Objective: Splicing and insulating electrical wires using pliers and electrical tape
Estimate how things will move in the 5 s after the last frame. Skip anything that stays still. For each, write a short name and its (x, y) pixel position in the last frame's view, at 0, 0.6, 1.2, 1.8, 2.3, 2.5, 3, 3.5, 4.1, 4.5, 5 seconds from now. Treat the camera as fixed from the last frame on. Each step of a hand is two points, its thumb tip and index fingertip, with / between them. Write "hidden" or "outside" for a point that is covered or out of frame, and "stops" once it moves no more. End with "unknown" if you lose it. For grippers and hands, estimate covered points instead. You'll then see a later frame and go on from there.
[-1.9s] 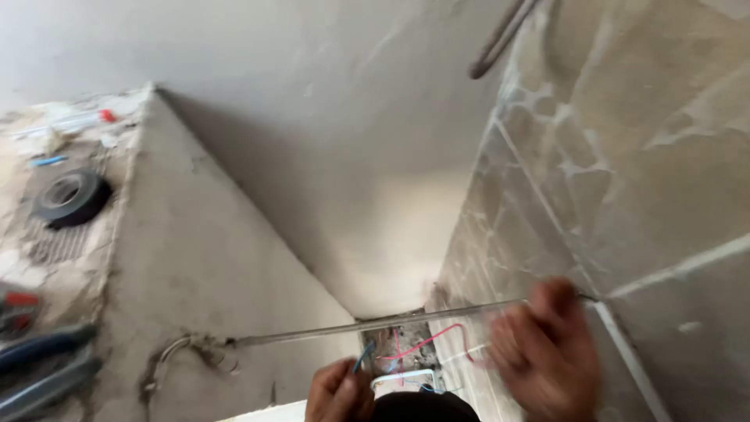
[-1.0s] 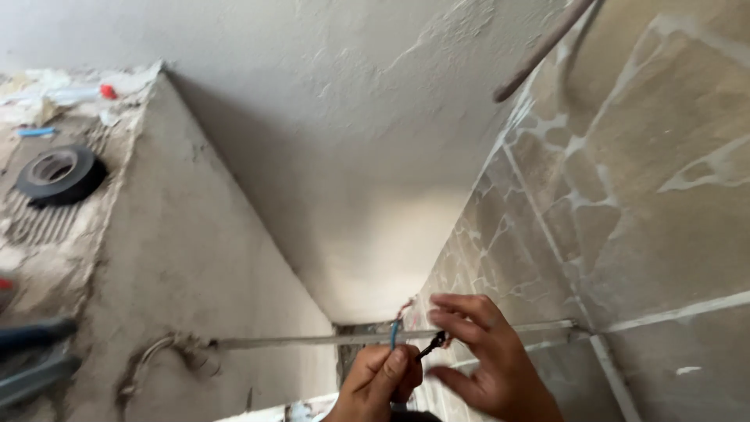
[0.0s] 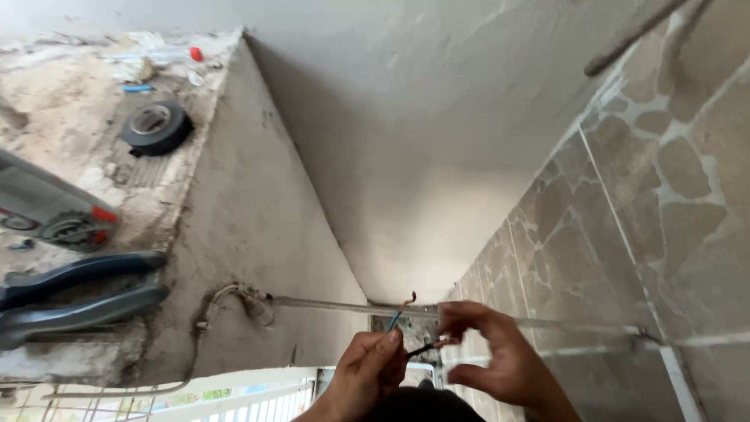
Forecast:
pliers with dark blue handles: (64, 295) (64, 295) (64, 295) (64, 295) (64, 295) (64, 295) (64, 295) (64, 295) (64, 295) (49, 300) (59, 292)
blue wire: (395, 319) (415, 325) (405, 317) (409, 315) (407, 312) (412, 322) (403, 347) (419, 327) (381, 341) outside outside
red wire: (424, 348) (443, 355) (444, 356) (442, 349) (436, 342) (429, 348) (435, 355) (440, 363) (357, 402) outside outside
left hand: (398, 331)/(378, 372) (419, 337)/(403, 376) (406, 334)/(399, 372) (416, 330)/(401, 366) (416, 325)/(396, 364) (421, 333)/(399, 365) (401, 361)/(401, 368) (424, 340)/(394, 376) (386, 353)/(387, 371) outside outside
right hand: (441, 376)/(443, 308) (458, 348)/(455, 351) (451, 363)/(451, 357) (439, 353)/(445, 349) (441, 371)/(455, 312) (436, 346)/(448, 351) (474, 362)/(474, 386) (440, 382)/(443, 343) (411, 285)/(391, 262) (55, 389)/outside (70, 344)/outside

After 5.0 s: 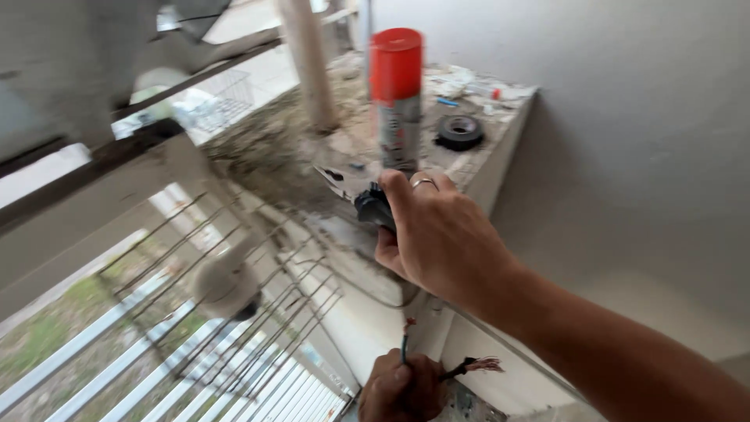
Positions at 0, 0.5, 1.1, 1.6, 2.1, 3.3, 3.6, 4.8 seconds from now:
pliers with dark blue handles: (369, 203) outside outside outside outside outside outside outside
blue wire: (404, 346) (505, 316) (590, 373) (603, 373) (610, 374) outside outside (594, 416)
red wire: (459, 369) (548, 357) outside outside outside outside outside outside
left hand: (409, 370)/(413, 403) (505, 333)/(491, 362) (586, 387)/(555, 408) (596, 386)/(568, 407) (608, 393)/(572, 405) outside outside outside
right hand: (387, 234)/(386, 185) outside outside outside outside outside outside outside

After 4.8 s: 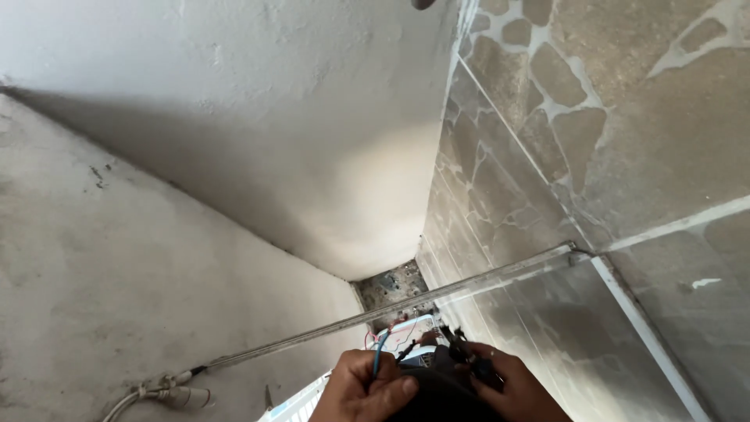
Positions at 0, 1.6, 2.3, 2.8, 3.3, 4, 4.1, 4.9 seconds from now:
pliers with dark blue handles: (471, 360) (529, 418) outside outside stops
blue wire: (379, 352) (434, 329) (346, 398) outside (331, 382) (301, 382) (303, 372) (338, 370)
red wire: (408, 349) (435, 305) (359, 374) outside (343, 377) (338, 370) (339, 365) (391, 350)
left hand: (418, 380)/(367, 393) (460, 346)/(463, 340) unknown
right hand: (460, 373)/(451, 350) outside/(488, 415) outside outside (342, 388)/(345, 373) (343, 386)/(349, 372) (343, 380)/(344, 374) (376, 368)/(381, 365)

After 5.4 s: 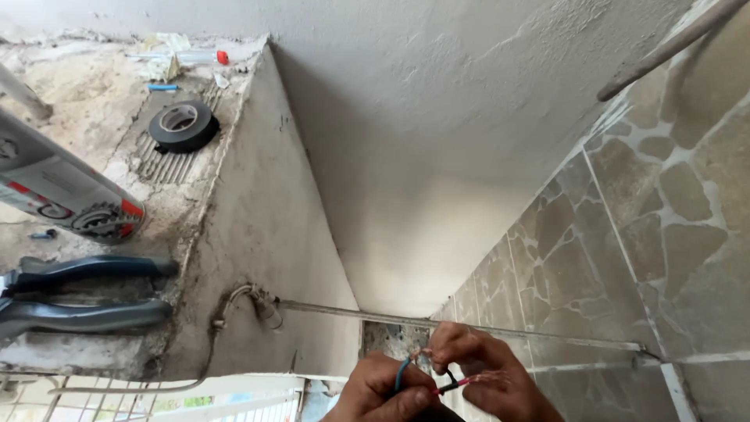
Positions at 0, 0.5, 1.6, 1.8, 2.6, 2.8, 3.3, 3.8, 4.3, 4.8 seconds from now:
blue wire: (401, 370) (410, 381) (387, 342) (385, 338) (403, 339) (396, 328) (385, 331) (313, 313) (279, 326) (230, 391)
red wire: (457, 383) hidden (431, 362) (428, 356) (428, 368) (424, 349) (418, 351) (353, 315) (326, 327) (296, 389)
left hand: (430, 393)/(424, 411) (432, 418)/outside (410, 358)/(401, 370) (410, 354)/(402, 369) (406, 362)/(394, 380) (404, 351)/(386, 372) (397, 348)/(381, 366) (333, 326)/(330, 339) (301, 330)/(306, 352) (267, 404)/(274, 419)
right hand: (460, 392)/(440, 371) outside (476, 339)/(475, 324) (489, 362)/(460, 344) (430, 311)/(425, 324) (447, 358)/(440, 306) (446, 358)/(445, 352) (364, 297)/(397, 310) (328, 359)/(289, 326) (318, 349)/(349, 343)

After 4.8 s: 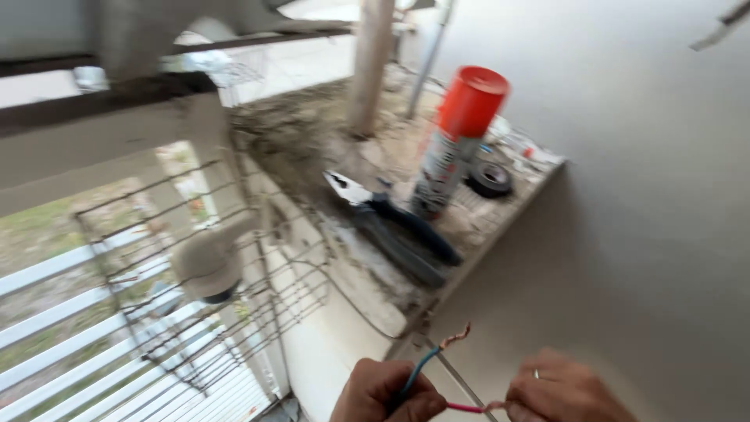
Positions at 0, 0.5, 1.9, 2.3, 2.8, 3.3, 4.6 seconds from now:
pliers with dark blue handles: (393, 229) (385, 221) outside outside outside outside outside
blue wire: (420, 365) (333, 342) (493, 368) (506, 348) (519, 351) (503, 365) (512, 389)
red wire: (465, 408) (388, 361) (513, 420) (541, 390) (565, 389) (559, 401) outside
left hand: (444, 398)/(433, 413) (367, 359)/(363, 377) (490, 386)/(489, 418) (516, 385)/(513, 394) (540, 394)/(520, 400) (524, 398)/(512, 407) outside
right hand: (505, 397)/(524, 415) (393, 270)/(422, 234) outside/(588, 417) outside/(513, 419) outside outside outside

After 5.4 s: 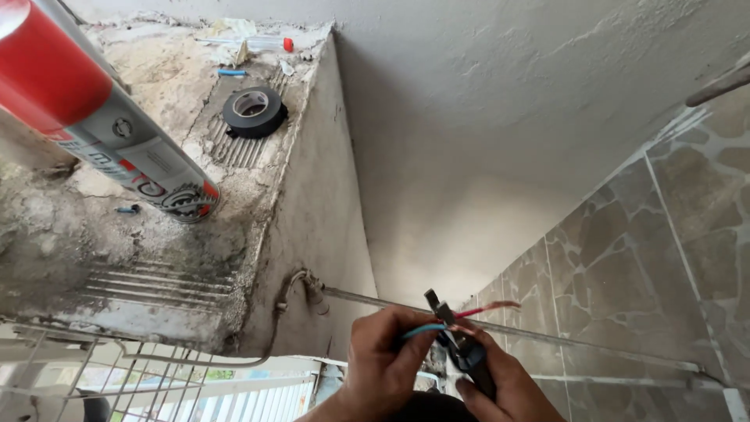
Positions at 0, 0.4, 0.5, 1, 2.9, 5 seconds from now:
pliers with dark blue handles: (461, 343) (466, 337) (462, 334) (468, 359) (429, 351) hidden
blue wire: (422, 329) (424, 306) (419, 305) (420, 315) (363, 367) outside
red wire: (469, 312) (481, 351) (477, 350) (479, 358) (419, 364) hidden
left hand: (432, 330)/(433, 325) (443, 336)/(432, 340) (439, 333)/(430, 339) (438, 345)/(432, 351) (369, 391)/(405, 389) outside
right hand: (459, 382)/(453, 318) (464, 337)/(472, 298) (470, 331)/(472, 300) (453, 369)/(452, 324) (394, 307)/(390, 297) unknown

